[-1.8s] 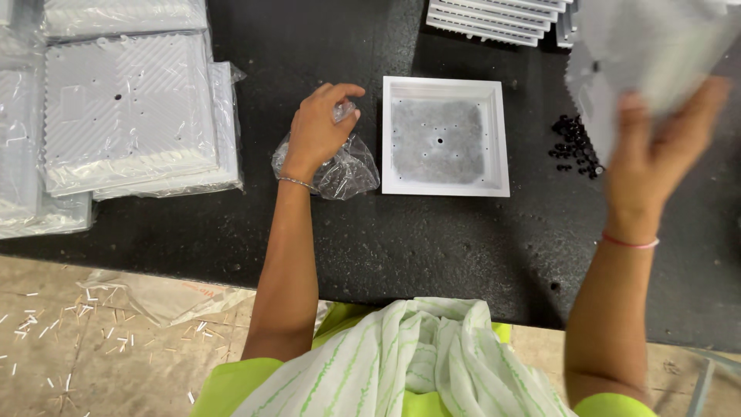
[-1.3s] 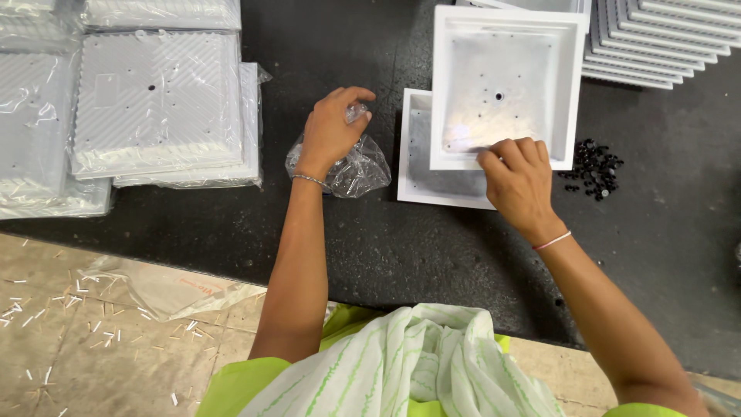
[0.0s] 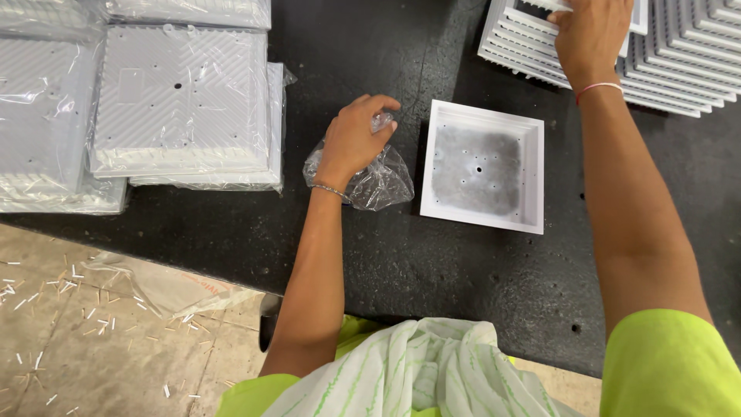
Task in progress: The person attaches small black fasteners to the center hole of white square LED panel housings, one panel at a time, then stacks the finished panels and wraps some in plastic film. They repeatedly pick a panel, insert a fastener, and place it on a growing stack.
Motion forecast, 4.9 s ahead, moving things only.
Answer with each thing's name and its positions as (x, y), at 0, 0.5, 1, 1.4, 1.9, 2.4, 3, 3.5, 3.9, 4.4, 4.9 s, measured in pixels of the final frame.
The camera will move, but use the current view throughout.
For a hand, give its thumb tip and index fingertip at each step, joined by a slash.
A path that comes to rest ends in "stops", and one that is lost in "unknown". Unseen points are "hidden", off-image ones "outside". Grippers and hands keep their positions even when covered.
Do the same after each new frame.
white square panel housing: (483, 167) (483, 167) (483, 167) (483, 167) (485, 171) (488, 144) (456, 182) (457, 183) (460, 182) (465, 181) (469, 180)
crumpled clear plastic bag: (365, 173) (364, 174) (357, 180) (371, 180) (390, 182) (395, 187) (386, 197) (384, 199) (384, 201) (389, 202) (392, 202)
left hand: (394, 125)/(396, 108) (394, 131)/(397, 112) (387, 148)/(401, 120) (393, 152)/(434, 127) (435, 168)/(449, 163) (435, 142)/(432, 140) (432, 151)/(422, 151) (430, 151)/(421, 151) (431, 153)/(421, 151) (435, 154)/(423, 151) (440, 152)/(424, 150)

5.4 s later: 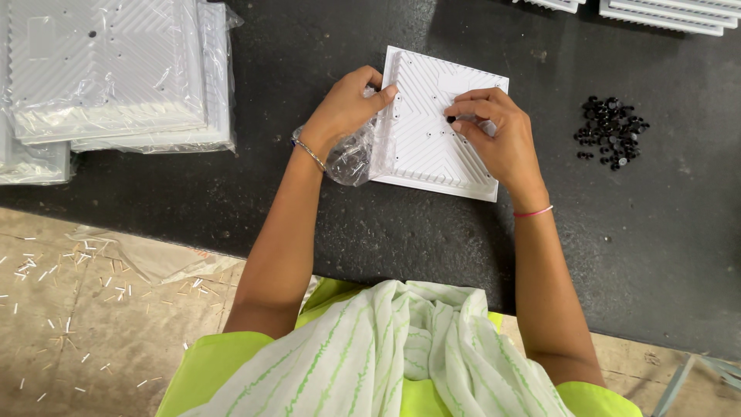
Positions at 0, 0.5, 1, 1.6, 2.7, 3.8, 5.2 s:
white square panel housing: (440, 123) (439, 123) (440, 120) (433, 134) outside outside outside
crumpled clear plastic bag: (350, 153) (351, 152) (349, 152) (341, 152) (319, 121) (398, 114) hidden
left hand: (397, 90)/(383, 91) (396, 91)/(384, 92) (395, 91)/(383, 92) (403, 111)/(384, 93) (360, 69)/(338, 26) (411, 73)/(410, 55) (137, 188)/(117, 189)
right hand: (454, 126)/(450, 110) (467, 128)/(461, 112) (475, 136)/(450, 124) (507, 134)/(497, 103) outside (414, 132)/(423, 85) (388, 132)/(388, 128)

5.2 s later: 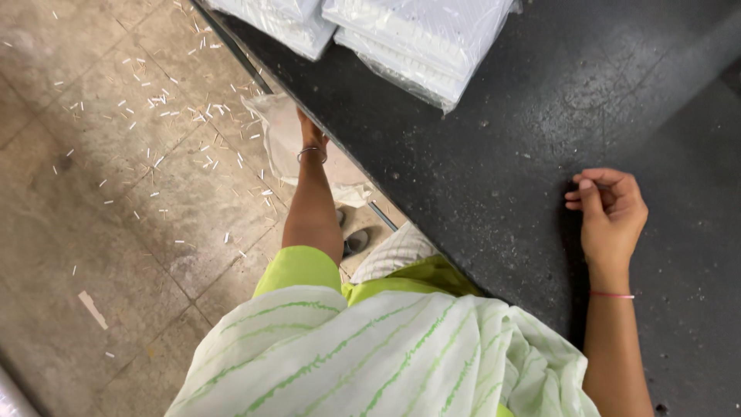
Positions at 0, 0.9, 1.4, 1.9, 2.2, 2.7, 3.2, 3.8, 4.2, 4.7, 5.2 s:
pair of white square panel housings: (417, 25) (417, 25) (417, 25) (417, 25) outside outside (633, 154) outside outside outside (730, 291)
clear plastic wrapper bag: (417, 25) (417, 25) (417, 25) (417, 25) outside outside (637, 152) outside outside outside (740, 295)
left hand: (326, 96)/(306, 86) (363, 125)/(355, 111) (310, 121)/(302, 112) (384, 53)/(379, 53) (389, 39)/(377, 49) (403, 18)/(383, 24) (626, 78)/(616, 65) outside outside outside outside
right hand: (586, 179)/(589, 175) (577, 175)/(576, 169) (578, 178)/(576, 173) (589, 185)/(585, 178) (587, 193)/(583, 186) (589, 195)/(584, 189) (698, 201)/(716, 180) outside outside outside outside

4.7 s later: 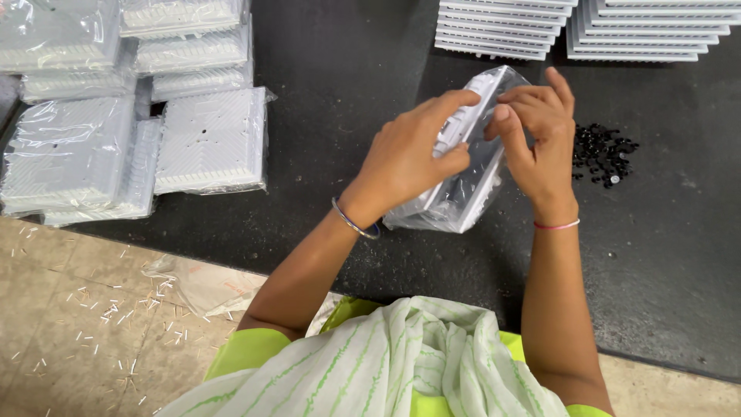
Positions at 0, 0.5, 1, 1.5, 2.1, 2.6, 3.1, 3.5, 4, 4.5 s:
pair of white square panel housings: (452, 153) (463, 176) (379, 144) (383, 142) (389, 143) (386, 136) (384, 137) (385, 134) (385, 131) (389, 126)
clear plastic wrapper bag: (452, 153) (470, 174) (383, 145) (387, 143) (420, 140) (423, 133) (422, 135) (417, 132) (409, 130) (407, 124)
left hand: (460, 151)/(471, 96) (489, 190)/(501, 130) (399, 156)/(403, 87) (411, 157)/(417, 84) (433, 161)/(440, 110) (443, 157)/(448, 130) (440, 139)/(443, 137) (437, 88)/(433, 88) (328, 87)/(326, 82) (339, 100)/(337, 106)
right hand: (498, 108)/(493, 135) (531, 124)/(515, 130) (449, 120)/(450, 112) (410, 180)/(406, 170) (463, 152)/(497, 119) (484, 151)/(492, 129) (467, 175)/(459, 166) (497, 167)/(489, 172) (457, 141)/(454, 127) (444, 141)/(448, 121)

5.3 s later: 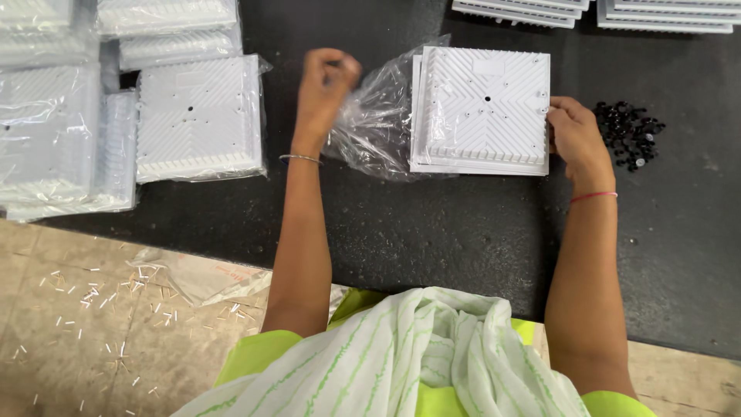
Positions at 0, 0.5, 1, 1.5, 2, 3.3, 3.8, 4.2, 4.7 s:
pair of white square panel housings: (482, 111) (479, 110) (492, 107) (494, 103) (497, 96) (447, 105) (459, 107) (477, 111) (484, 116)
clear plastic wrapper bag: (376, 119) (378, 130) (354, 72) (363, 115) (124, 284) hidden hidden hidden hidden
left hand: (354, 68)/(337, 53) (370, 113)/(380, 89) (327, 79)/(313, 75) (326, 143)/(333, 115) (96, 298)/(103, 295) (222, 235)/(206, 226) (190, 285)/(207, 279) (370, 82)/(382, 66) (425, 47)/(434, 36)
right hand: (550, 109)/(539, 105) (544, 97)/(534, 91) (557, 96)/(547, 94) (563, 100)/(557, 91) (565, 88)/(544, 89) (515, 109)/(512, 109) (524, 111)/(521, 109) (539, 124)/(539, 107) (541, 127)/(541, 105)

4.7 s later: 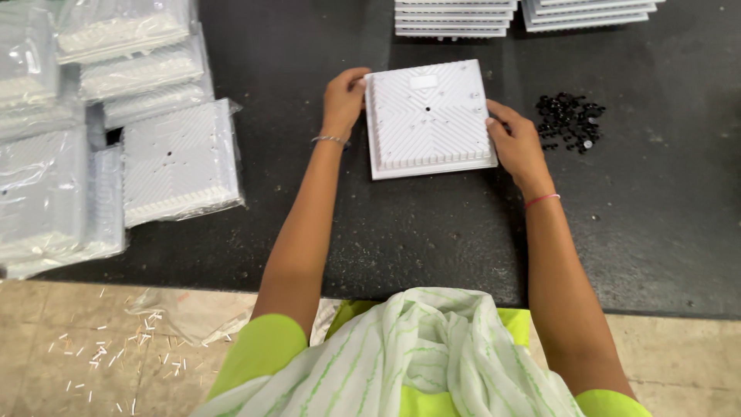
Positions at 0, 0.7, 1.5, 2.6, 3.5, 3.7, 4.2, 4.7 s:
pair of white square panel housings: (430, 118) (399, 133) (400, 133) (407, 140) stops
pile of small black fasteners: (568, 122) (553, 117) (530, 108) (519, 105) stops
left hand: (369, 67)/(376, 57) (332, 97)/(337, 88) (332, 97)/(337, 88) (346, 100)/(348, 88) stops
right hand: (486, 121)/(484, 102) (577, 97)/(604, 81) (533, 99)/(562, 74) (523, 112)/(525, 102) (474, 104)/(474, 101) (419, 122)/(420, 118) (403, 122)/(406, 119) (401, 124)/(405, 120)

